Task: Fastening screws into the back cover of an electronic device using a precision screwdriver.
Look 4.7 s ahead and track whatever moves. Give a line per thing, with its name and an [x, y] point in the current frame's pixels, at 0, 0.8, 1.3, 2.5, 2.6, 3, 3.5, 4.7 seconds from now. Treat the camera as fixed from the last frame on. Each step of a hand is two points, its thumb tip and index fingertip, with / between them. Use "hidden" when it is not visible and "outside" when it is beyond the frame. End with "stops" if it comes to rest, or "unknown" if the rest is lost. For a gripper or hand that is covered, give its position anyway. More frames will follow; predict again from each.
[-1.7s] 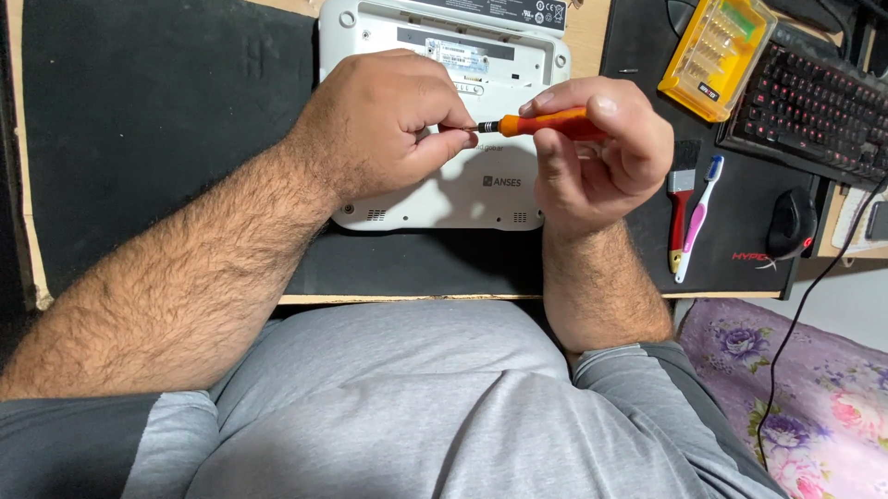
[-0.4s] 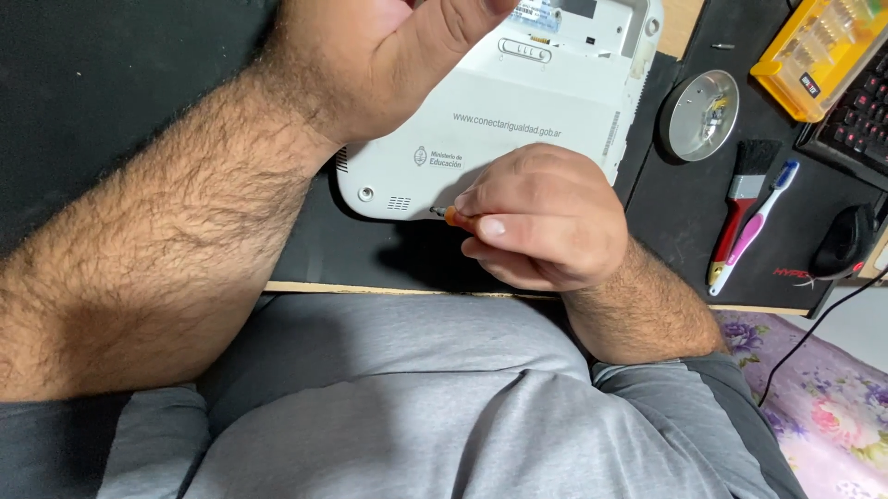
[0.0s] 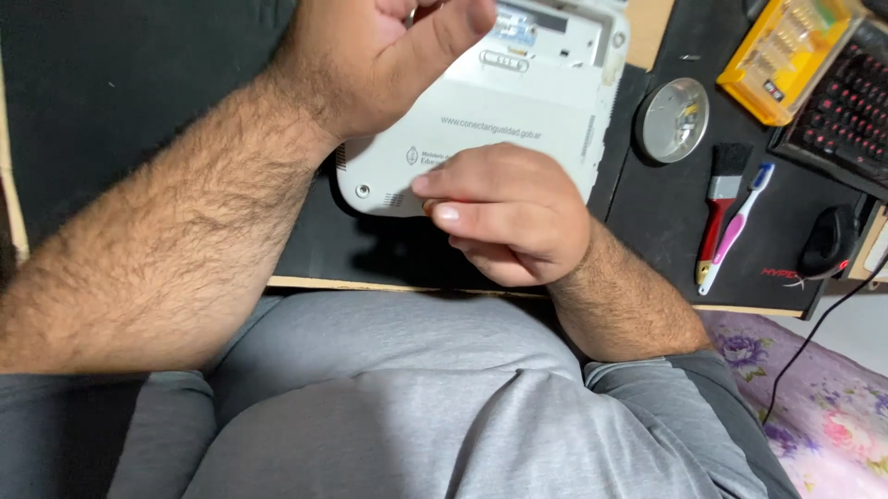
orange precision screwdriver: [431, 208] [455, 217] [468, 219] [476, 222] [476, 226] [474, 240] [475, 219] [472, 223]
white netbook laptop: [479, 100] [509, 120] [501, 114] [495, 107] [495, 109] [495, 109] [495, 104] [493, 102]
left hand: [486, 7]/[414, 54] [448, 216]/[452, 169] [469, 215]/[428, 207] [455, 219]/[434, 200] [456, 214]/[436, 203] [456, 221]/[439, 204] [453, 201]/[430, 210] [454, 211]/[433, 200]
right hand: [460, 239]/[439, 221] [441, 241]/[443, 223] [442, 237]/[438, 228] [428, 251]/[451, 231] [440, 256]/[453, 231] [431, 261]/[445, 246] [437, 236]/[457, 230] [429, 246]/[458, 227]

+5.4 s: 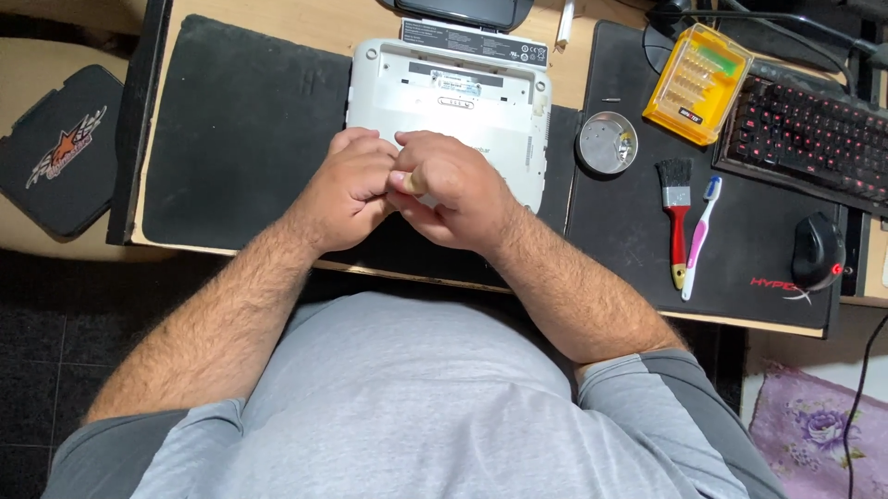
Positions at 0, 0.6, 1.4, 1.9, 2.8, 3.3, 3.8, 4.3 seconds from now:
orange precision screwdriver: [409, 183] [412, 182] [407, 192] [720, 88] [671, 105] [654, 101] [645, 100] [652, 90]
left hand: [420, 200]/[402, 199] [418, 196]/[406, 197] [412, 207]/[406, 196] [474, 139]/[475, 127] [477, 135]/[480, 124] [476, 136]/[480, 124] [477, 136]/[481, 125] [482, 134]/[489, 122]
right hand: [384, 197]/[402, 191] [383, 194]/[406, 189] [391, 202]/[396, 193] [729, 73]/[747, 73] [686, 80]/[689, 93] [657, 90]/[658, 103] [646, 90]/[649, 97] [670, 74]/[683, 73]

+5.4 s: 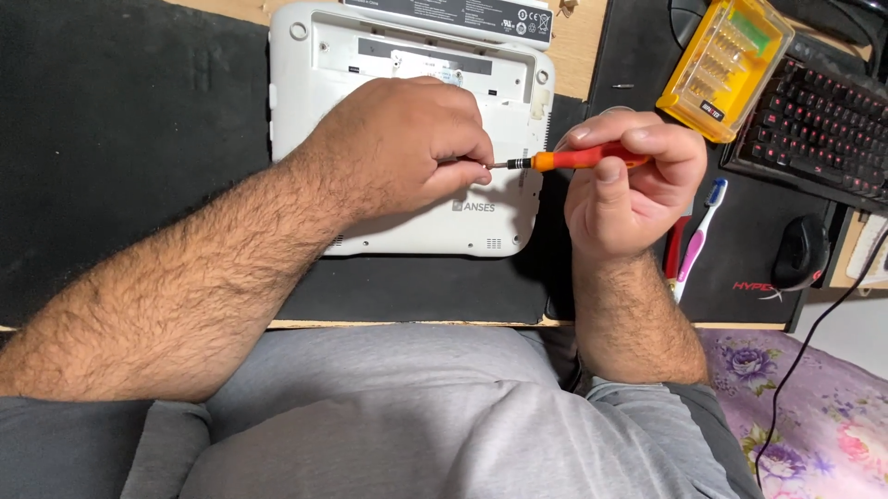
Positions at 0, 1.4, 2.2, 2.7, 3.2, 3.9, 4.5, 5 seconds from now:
orange precision screwdriver: [572, 159] [618, 146] [534, 117] [519, 115] [511, 121] stops
white netbook laptop: [409, 136] [414, 140] [411, 201] stops
left hand: [485, 172]/[480, 170] [473, 183]/[462, 116] [424, 132]/[432, 103] [419, 131]/[432, 105] [417, 132]/[429, 111] [419, 114]/[424, 106] [400, 113]/[415, 115] [405, 113]/[411, 114]
right hand: [610, 164]/[635, 145] [644, 161]/[697, 126] [528, 119]/[548, 93] [516, 116]/[527, 93] [494, 124]/[522, 106] [513, 117]/[528, 99] [505, 123]/[544, 118] [514, 123]/[536, 119]

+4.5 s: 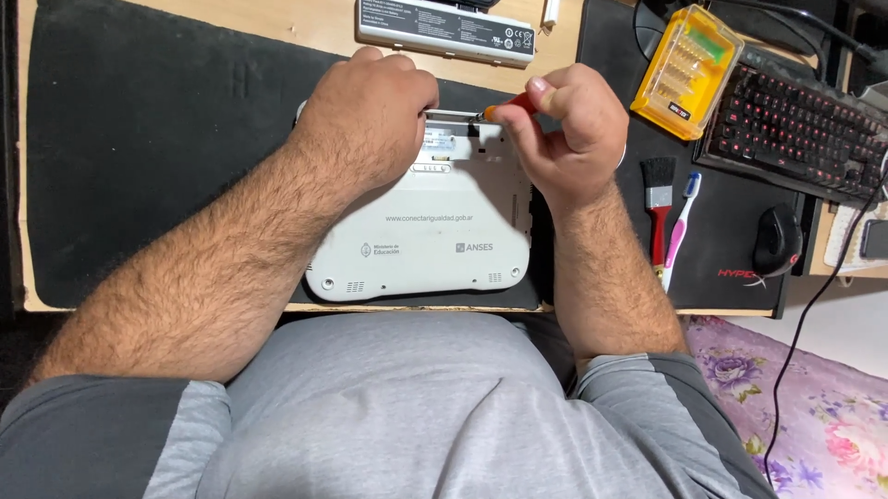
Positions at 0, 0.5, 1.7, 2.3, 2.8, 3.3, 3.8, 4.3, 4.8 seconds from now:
orange precision screwdriver: [509, 107] [505, 107] [505, 109] [496, 116] [508, 112] [506, 117] [691, 88] [630, 95] [641, 99]
left hand: [406, 114]/[419, 117] [410, 115]/[416, 116] [418, 105]/[422, 112] [414, 118]/[416, 113] [410, 117]/[414, 117] [418, 110]/[421, 113] [423, 120]/[420, 111] [419, 122]/[419, 111] [446, 131]/[452, 115]
right hand: [499, 109]/[532, 104] [507, 108]/[525, 100] [495, 106]/[512, 101] [473, 116]/[511, 123] [497, 111]/[532, 121] [485, 116]/[523, 117] [724, 68]/[741, 68] [635, 77]/[643, 73] [667, 74]/[686, 74]

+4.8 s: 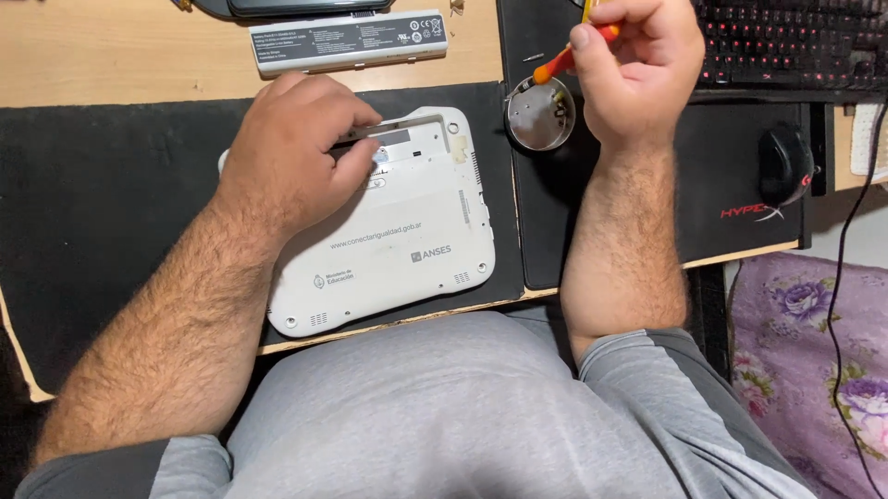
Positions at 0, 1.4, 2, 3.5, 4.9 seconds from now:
orange precision screwdriver: [562, 60] [469, 116] [456, 136] [370, 139] [353, 125]
left hand: [369, 146]/[371, 129] [396, 148]/[403, 146] [402, 158]/[407, 155] [312, 133]/[330, 129] [319, 135]/[341, 130]
right hand: [582, 26]/[601, 21] [500, 115]/[523, 91] [476, 147]/[490, 124] [391, 139]/[376, 118] [353, 127]/[366, 109]

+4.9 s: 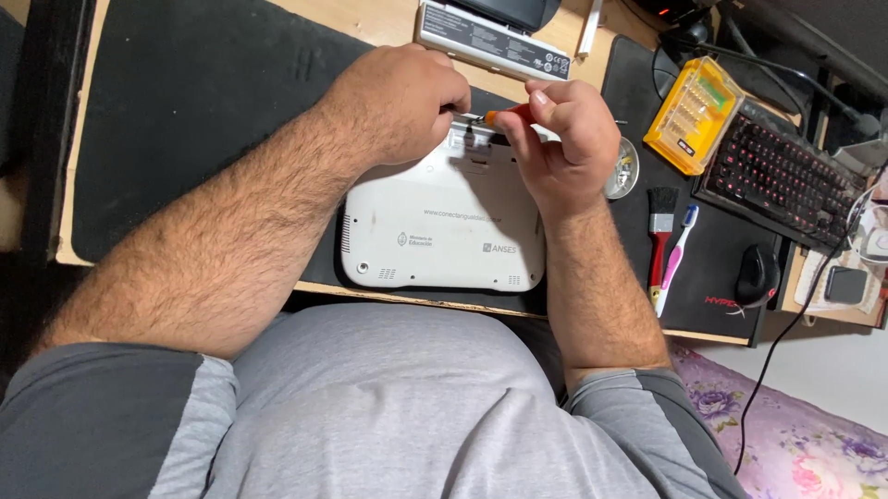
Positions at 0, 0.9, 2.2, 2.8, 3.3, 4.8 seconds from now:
orange precision screwdriver: [509, 115] [513, 116] [516, 112] [513, 113] [511, 128] [678, 133]
left hand: [441, 113]/[456, 116] [488, 120]/[473, 127] [467, 97]/[480, 89] [435, 97]/[453, 105] [437, 100]/[450, 109] [442, 117]/[451, 105]
right hand: [502, 117]/[534, 106] [514, 119]/[525, 114] [504, 115]/[532, 108] [498, 113]/[526, 104] [510, 123]/[529, 113] [690, 122]/[714, 117]

